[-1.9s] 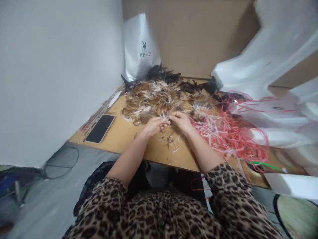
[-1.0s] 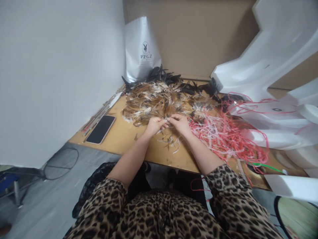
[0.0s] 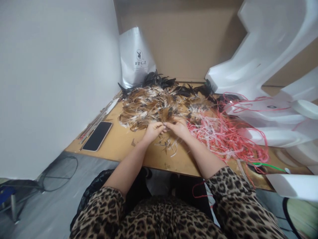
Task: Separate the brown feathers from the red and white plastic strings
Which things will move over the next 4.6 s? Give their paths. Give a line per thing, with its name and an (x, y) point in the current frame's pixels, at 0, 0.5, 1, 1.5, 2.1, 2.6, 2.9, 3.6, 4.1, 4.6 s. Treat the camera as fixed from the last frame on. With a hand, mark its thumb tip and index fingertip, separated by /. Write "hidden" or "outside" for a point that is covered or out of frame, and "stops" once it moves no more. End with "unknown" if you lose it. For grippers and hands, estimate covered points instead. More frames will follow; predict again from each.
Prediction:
bunch of brown feathers: (166, 117) (166, 117) (161, 121) (160, 121) (159, 120) (159, 121) (160, 120) (159, 121) (161, 125) (161, 124)
short white plastic string: (175, 151) (175, 151) (175, 151) (175, 151) (175, 151) (175, 151) (176, 147) (175, 142) (170, 128) (170, 124)
left hand: (167, 127)/(167, 129) (166, 126)/(165, 127) (163, 123)/(164, 123) (163, 123)/(164, 123) (160, 121)/(162, 122) (161, 122)/(163, 122) (161, 123)/(163, 123) (161, 124)/(163, 124) (165, 129)/(167, 128) (164, 127)/(165, 126)
right hand: (165, 123)/(166, 124) (165, 123)/(166, 124) (162, 126)/(163, 120) (162, 127)/(163, 120) (171, 126)/(171, 126) (183, 139)/(180, 139) (182, 139)/(181, 139) (182, 137)/(180, 137) (175, 127)/(175, 126) (175, 122)/(177, 121)

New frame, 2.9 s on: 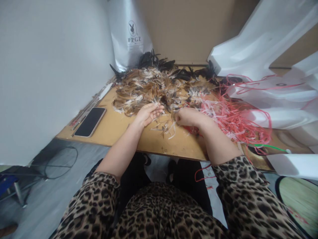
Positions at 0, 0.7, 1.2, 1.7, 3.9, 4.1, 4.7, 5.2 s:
bunch of brown feathers: (156, 102) (156, 103) (158, 107) (157, 106) (165, 108) (170, 101) (163, 104) (164, 108)
short white plastic string: (173, 131) (172, 126) (168, 110) (168, 106) (168, 115) (167, 111) (161, 110) (167, 114)
left hand: (158, 105)/(160, 105) (158, 106)/(160, 106) (162, 111)/(164, 110) (161, 110)/(162, 108) (171, 116)/(169, 119) (168, 110)/(167, 113) (161, 106)/(161, 108) (168, 118)/(167, 123)
right hand: (180, 122)/(179, 123) (180, 120)/(179, 121) (172, 108)/(173, 108) (172, 103)/(175, 102) (169, 109)/(169, 110) (167, 109)/(171, 111) (164, 110)/(163, 113) (168, 110)/(168, 113)

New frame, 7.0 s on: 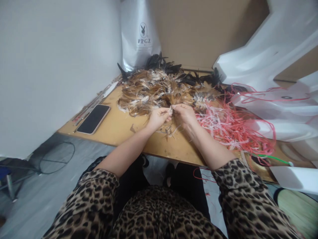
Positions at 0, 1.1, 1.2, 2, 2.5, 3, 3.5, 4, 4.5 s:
bunch of brown feathers: (173, 104) (171, 109) (171, 109) (171, 109) (170, 108) (170, 108) stops
left hand: (173, 113)/(172, 113) (170, 110)/(173, 109) (170, 109)/(172, 110) (173, 116)/(172, 113) (173, 113)/(169, 113) (171, 112)/(168, 112) (172, 116)/(169, 114) (171, 116)/(168, 112) (166, 115)/(168, 114)
right hand: (172, 106)/(175, 109) (172, 111)/(174, 111) (172, 111)/(173, 111) (170, 113)/(173, 115) (173, 112)/(173, 110) (172, 113)/(172, 114) (173, 114)/(169, 113) (172, 117)/(168, 116) (172, 117)/(168, 117)

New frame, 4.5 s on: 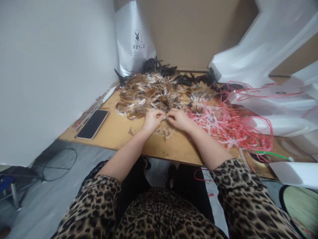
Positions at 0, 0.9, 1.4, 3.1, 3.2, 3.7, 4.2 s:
bunch of brown feathers: (165, 112) (165, 110) (165, 109) (161, 108) (163, 107) (165, 105) (166, 105)
left hand: (163, 117)/(165, 115) (163, 116)/(164, 117) (166, 115)/(164, 115) (168, 116)/(166, 114) (170, 117)/(168, 113) (168, 113)/(163, 113) (168, 112)/(164, 112)
right hand: (169, 118)/(165, 118) (172, 116)/(170, 116) (176, 113)/(174, 114) (166, 114)/(167, 114) (167, 114)/(168, 114) (166, 113)/(170, 113) (168, 111)/(171, 113)

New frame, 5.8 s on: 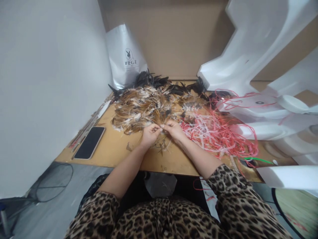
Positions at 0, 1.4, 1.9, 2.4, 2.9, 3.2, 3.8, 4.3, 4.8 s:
bunch of brown feathers: (160, 119) (192, 104) (190, 106) hidden hidden hidden hidden hidden hidden
brown and white feather: hidden hidden hidden hidden hidden (158, 120) (154, 125) (156, 132) (159, 126)
left hand: (163, 130)/(161, 131) (162, 129)/(162, 129) (159, 126)/(159, 126) (152, 121)/(153, 123) (152, 121)/(152, 125) (154, 125)/(154, 124) (154, 125)/(154, 126) (157, 134)/(156, 135) (155, 128)/(157, 127)
right hand: (162, 125)/(167, 129) (194, 105)/(194, 106) (193, 99)/(194, 100) (164, 127)/(164, 127) (164, 128)/(164, 130) (161, 126)/(161, 126) (155, 124)/(155, 124) (159, 132)/(158, 130) (160, 124)/(163, 124)

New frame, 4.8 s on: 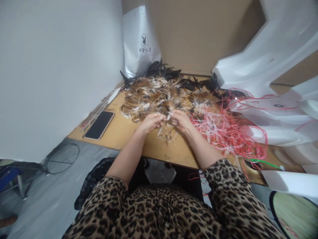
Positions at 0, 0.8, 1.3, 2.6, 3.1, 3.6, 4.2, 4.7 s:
brown and white feather: (168, 117) (157, 116) (158, 117) (161, 119) (161, 117) (164, 117) (157, 114) (151, 112)
left hand: (164, 118)/(166, 118) (158, 113)/(157, 114) (159, 117)/(160, 116) (162, 120)/(162, 120) (161, 120)/(161, 120) (164, 120)/(165, 120) (157, 113)/(157, 113) (151, 110)/(151, 110)
right hand: (170, 114)/(172, 115) (165, 123)/(167, 125) (168, 117)/(169, 119) (173, 111)/(174, 114) (166, 119)/(164, 116) (166, 117)/(168, 119) (163, 113)/(164, 115) (158, 117)/(159, 116)

